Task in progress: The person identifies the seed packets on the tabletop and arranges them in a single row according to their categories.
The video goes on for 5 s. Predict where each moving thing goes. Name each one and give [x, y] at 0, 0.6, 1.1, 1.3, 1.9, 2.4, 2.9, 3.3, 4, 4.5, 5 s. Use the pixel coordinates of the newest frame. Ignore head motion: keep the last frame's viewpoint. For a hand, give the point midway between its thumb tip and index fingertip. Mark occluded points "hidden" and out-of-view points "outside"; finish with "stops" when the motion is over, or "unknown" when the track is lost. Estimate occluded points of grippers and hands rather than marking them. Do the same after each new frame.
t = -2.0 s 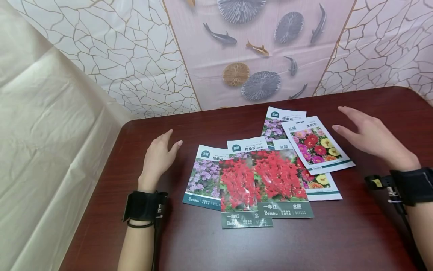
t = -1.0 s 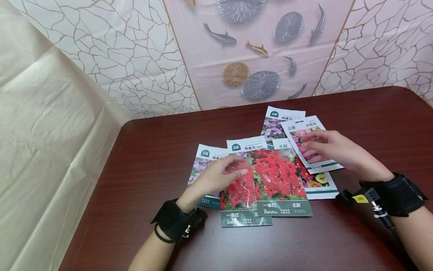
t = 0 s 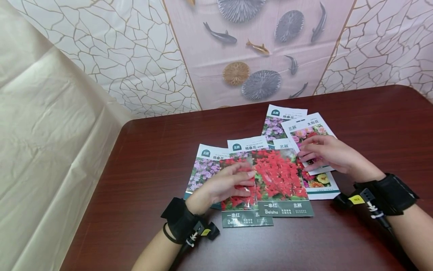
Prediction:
red salvia seed packet: [281, 181] [283, 183] [283, 183] [283, 183] [282, 183] [279, 176] [278, 175] [277, 174] [251, 151] [225, 140] [201, 137]
left hand: [256, 169] [257, 170] [257, 169] [257, 170] [257, 170] [258, 172] [259, 176] [257, 174] [233, 153] [209, 141] [186, 138]
right hand: [304, 145] [302, 147] [300, 151] [299, 155] [300, 154] [300, 146] [300, 145] [300, 144] [304, 137] [312, 134] [317, 135]

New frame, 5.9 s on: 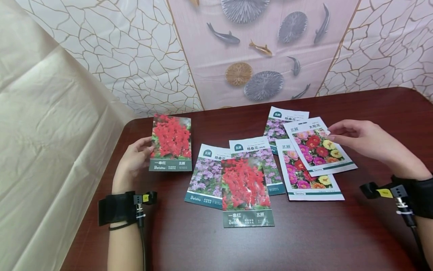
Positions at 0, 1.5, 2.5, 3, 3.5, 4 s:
red salvia seed packet: [171, 142] [164, 155] [165, 155] [165, 155] [164, 155] [158, 156]
left hand: [159, 142] [148, 153] [172, 154] [181, 162] [182, 164] [176, 163]
right hand: [329, 134] [329, 140] [322, 146] [314, 152] [311, 155] [315, 152]

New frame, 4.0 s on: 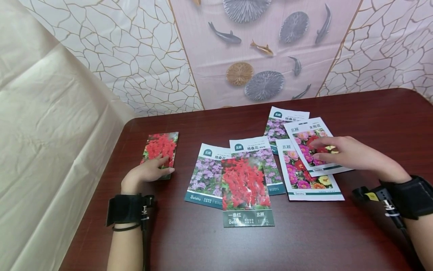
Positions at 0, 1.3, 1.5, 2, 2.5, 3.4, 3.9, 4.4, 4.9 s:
red salvia seed packet: [158, 155] [142, 156] stops
left hand: [176, 162] [158, 159] [158, 159] [158, 159] [160, 153] [192, 153] [215, 162] [222, 169] [224, 172]
right hand: [315, 152] [327, 145] [328, 143] [328, 143] [326, 145] [314, 152] [303, 157] [292, 161] [282, 166]

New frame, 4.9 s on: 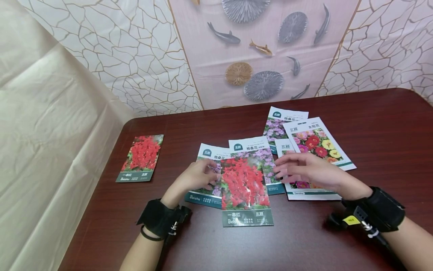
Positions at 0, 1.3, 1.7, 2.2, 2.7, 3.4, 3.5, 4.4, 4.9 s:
red salvia seed packet: [245, 190] [245, 191] [242, 195] [243, 197] [243, 198] [247, 193] [246, 192] [247, 184] [242, 179]
left hand: [223, 172] [230, 184] [232, 185] [236, 188] [236, 186] [232, 176] [232, 175] [231, 168] [229, 164]
right hand: [281, 166] [275, 169] [271, 174] [270, 177] [270, 179] [273, 174] [273, 172] [275, 169] [272, 168]

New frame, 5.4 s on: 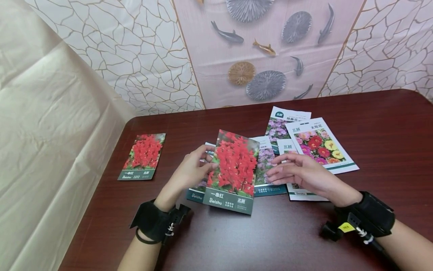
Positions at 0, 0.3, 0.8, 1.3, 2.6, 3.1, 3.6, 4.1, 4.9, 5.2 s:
red salvia seed packet: [233, 171] [224, 164] [192, 152] [176, 150] stops
left hand: [222, 157] [212, 152] [179, 140] [163, 140] [165, 146] [171, 148] [192, 155] [198, 162] unknown
right hand: [277, 165] [281, 159] [300, 145] [317, 142] [323, 143] [322, 146] [314, 151] [312, 155] [306, 163] [305, 165]

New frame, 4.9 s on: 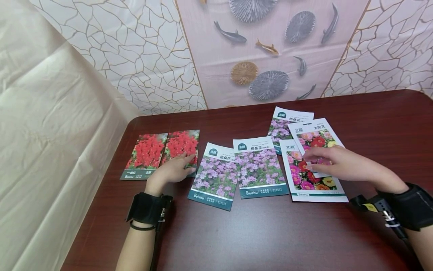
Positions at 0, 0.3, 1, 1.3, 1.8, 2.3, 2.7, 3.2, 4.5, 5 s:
right hand: [308, 164] [308, 166] [306, 166] [307, 166] [311, 156] [296, 165] [285, 182] [281, 190] stops

